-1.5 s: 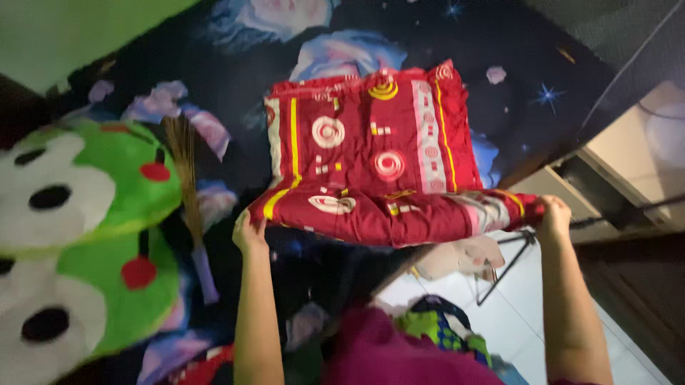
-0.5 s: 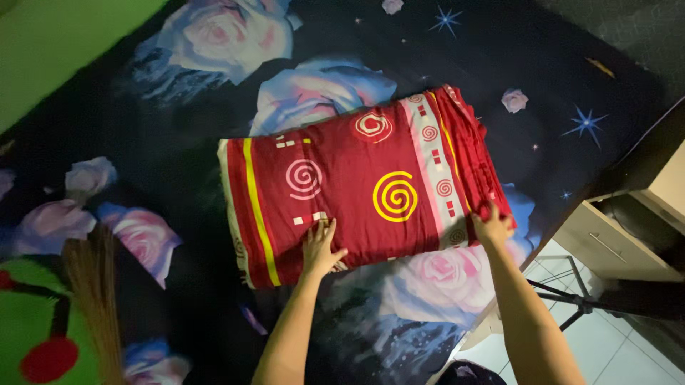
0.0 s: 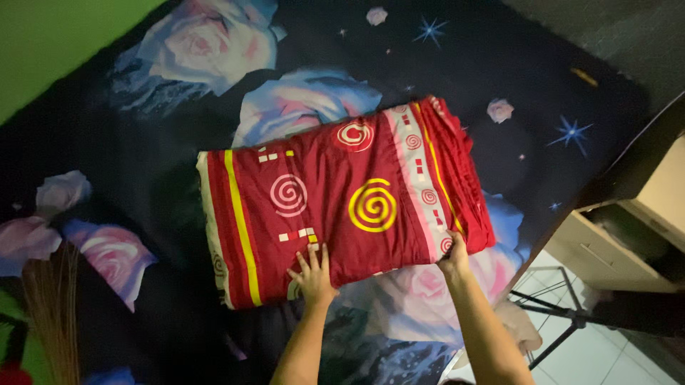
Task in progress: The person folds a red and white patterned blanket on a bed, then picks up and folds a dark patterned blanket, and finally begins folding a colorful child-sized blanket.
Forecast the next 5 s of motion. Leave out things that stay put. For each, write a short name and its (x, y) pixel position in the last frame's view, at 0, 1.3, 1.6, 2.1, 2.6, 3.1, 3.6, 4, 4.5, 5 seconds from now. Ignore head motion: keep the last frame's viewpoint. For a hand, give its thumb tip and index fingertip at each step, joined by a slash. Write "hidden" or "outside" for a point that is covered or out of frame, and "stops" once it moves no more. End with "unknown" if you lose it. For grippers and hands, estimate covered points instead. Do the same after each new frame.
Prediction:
red blanket with spiral pattern: (342, 201) (366, 212) (370, 213) (375, 218) (413, 291) (398, 240) (384, 193) (381, 192) (385, 197) (388, 205)
left hand: (339, 293)/(323, 244) (339, 298)/(320, 285) (346, 301)/(314, 297) (340, 305)/(354, 300) outside/(372, 378) (298, 262)/(305, 250) (359, 249)/(351, 219) (361, 250)/(351, 222) (367, 267)/(348, 241) (473, 368)/(463, 331)
right hand: (447, 227)/(439, 223) (432, 228)/(437, 228) (448, 281)/(462, 263) (449, 281)/(438, 281) (517, 354)/(505, 350) (521, 218)/(504, 209) (406, 221)/(413, 194) (440, 148)/(456, 117) (433, 262)/(440, 232) outside

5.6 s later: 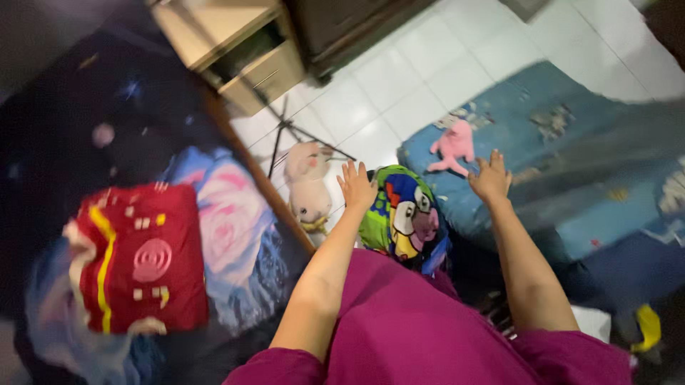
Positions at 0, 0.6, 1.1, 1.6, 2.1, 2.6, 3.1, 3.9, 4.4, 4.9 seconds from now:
dark blanket with rose print: hidden (453, 271) (453, 271) (453, 271) (453, 271) (431, 260) (419, 250) (450, 200) (403, 134) (451, 58)
colorful green cartoon blanket: (405, 217) (405, 217) (405, 217) (405, 217) (405, 217) (405, 217) (373, 210) (351, 254) stops
left hand: (374, 183)/(359, 163) (420, 160)/(430, 135) (427, 217)/(449, 205) (413, 230)/(430, 222) (401, 223)/(416, 215) (406, 222)/(421, 216) (406, 233)/(426, 221) (451, 165)/(462, 169) (432, 107)/(458, 109) (397, 26)/(420, 16)
right hand: (466, 174)/(475, 156) (476, 215)/(500, 206) (443, 290)/(464, 295) (408, 274)/(426, 278) (415, 258)/(426, 258) (432, 262)/(434, 260) (424, 247)/(423, 248) (429, 218)/(433, 215) (436, 186)/(485, 196) (594, 85)/(642, 68)

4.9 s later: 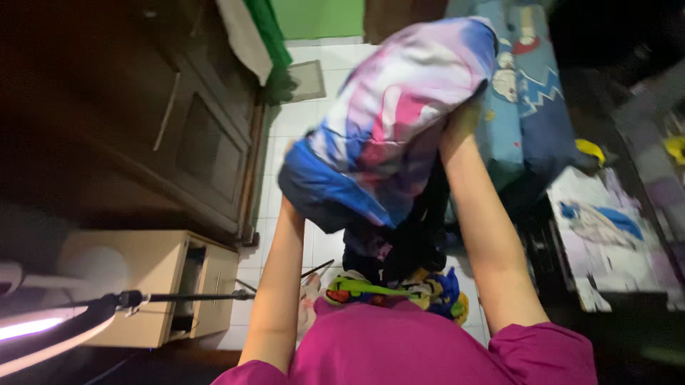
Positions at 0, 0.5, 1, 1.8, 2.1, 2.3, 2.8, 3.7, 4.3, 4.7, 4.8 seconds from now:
dark blanket with rose print: (385, 139) (386, 119) (394, 159) (365, 282) outside outside outside (438, 330) (444, 335) (458, 328) (442, 322)
left hand: (321, 156)/(323, 141) (320, 147)/(305, 131) (326, 162)/(311, 155) outside outside outside outside outside outside (433, 369)/(419, 378) outside
right hand: (450, 87)/(450, 64) (405, 49)/(398, 39) (368, 152)/(360, 132) (308, 149)/(306, 161) outside/(297, 382) outside (376, 326)/(347, 329) (445, 324)/(424, 327) (371, 297)/(366, 309) (428, 308)/(406, 317) (405, 286)/(387, 291)

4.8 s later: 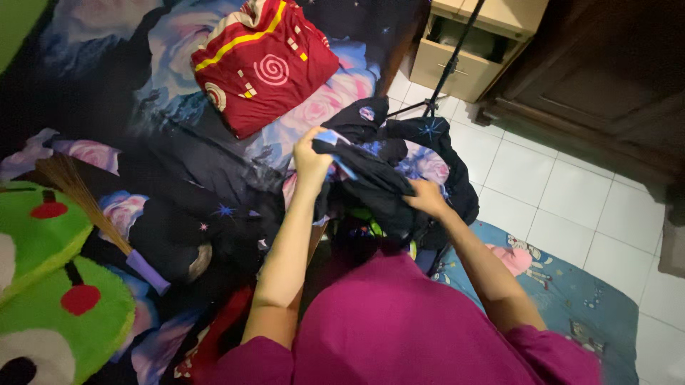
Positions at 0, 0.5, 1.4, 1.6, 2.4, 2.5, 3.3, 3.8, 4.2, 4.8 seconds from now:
dark blanket with rose print: (375, 176) (422, 164) (440, 195) (494, 211) (530, 234) (516, 238) (394, 204) (397, 183) (395, 193) (401, 203)
left hand: (332, 149)/(332, 136) (336, 186)/(338, 173) (363, 184)/(367, 176) (347, 175)/(347, 172) (358, 152)/(356, 147) (339, 137)/(339, 129) (360, 170)/(359, 177) (362, 160)/(365, 136) (366, 166)/(375, 154) (395, 161)/(379, 136)
right hand: (401, 194)/(403, 178) (602, 75)/(617, 67) (541, 196)/(546, 158) (606, 261)/(609, 210) (663, 283)/(662, 237) (683, 275)/(676, 224) (399, 183)/(393, 169) (432, 178)/(425, 143) (411, 182)/(408, 148) (391, 156)/(389, 142)

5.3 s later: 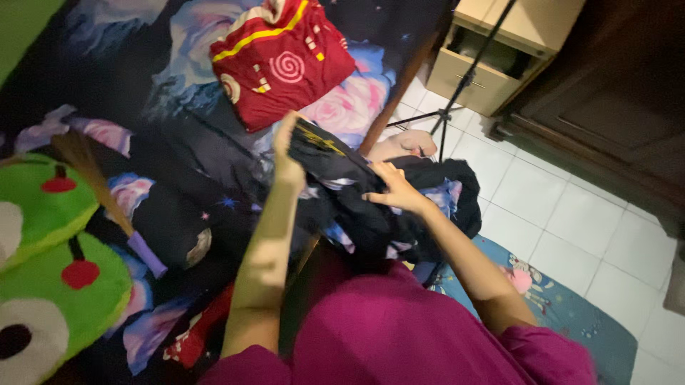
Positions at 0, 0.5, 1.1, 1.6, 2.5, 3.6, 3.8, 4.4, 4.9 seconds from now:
dark blanket with rose print: (359, 203) (284, 166) (251, 145) (234, 150) (277, 162) (279, 169) (273, 167) (276, 171) (341, 126)
left hand: (293, 121)/(306, 125) (124, 67)/(141, 60) (49, 12)/(69, 10) (241, 126)/(207, 74) (211, 132)/(213, 122) (212, 125)/(215, 121) (215, 120)/(219, 119) (232, 112)/(220, 100) (311, 169)/(302, 168)
right hand: (366, 200)/(366, 168) (363, 168)/(366, 153) (320, 172)/(324, 167) (239, 110)/(240, 108) (368, 101)/(369, 103) (350, 140)/(345, 139) (333, 145)/(334, 139) (297, 140)/(302, 140) (432, 40)/(415, 29)

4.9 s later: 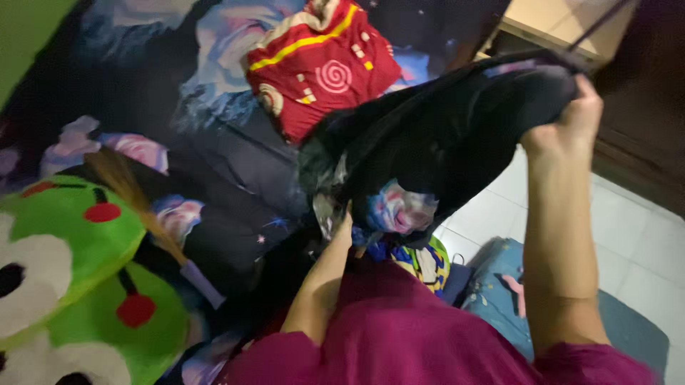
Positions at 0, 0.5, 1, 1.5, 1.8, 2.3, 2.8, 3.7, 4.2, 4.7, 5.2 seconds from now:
dark blanket with rose print: (423, 150) (540, 189) (604, 231) (637, 253) (666, 255) (652, 271) (652, 265) (587, 212) (602, 227) (598, 225) (573, 204)
left hand: (371, 189)/(356, 186) (367, 130)/(375, 127) (451, 156)/(455, 154) (482, 172)/(486, 169) (466, 136)/(472, 139) (462, 175)/(480, 185) (499, 166)/(503, 170) (513, 164)/(532, 167) (431, 139)/(441, 138) (423, 95)/(425, 93) (377, 118)/(365, 104)
right hand: (573, 72)/(556, 61) outside outside outside outside outside outside outside outside outside outside

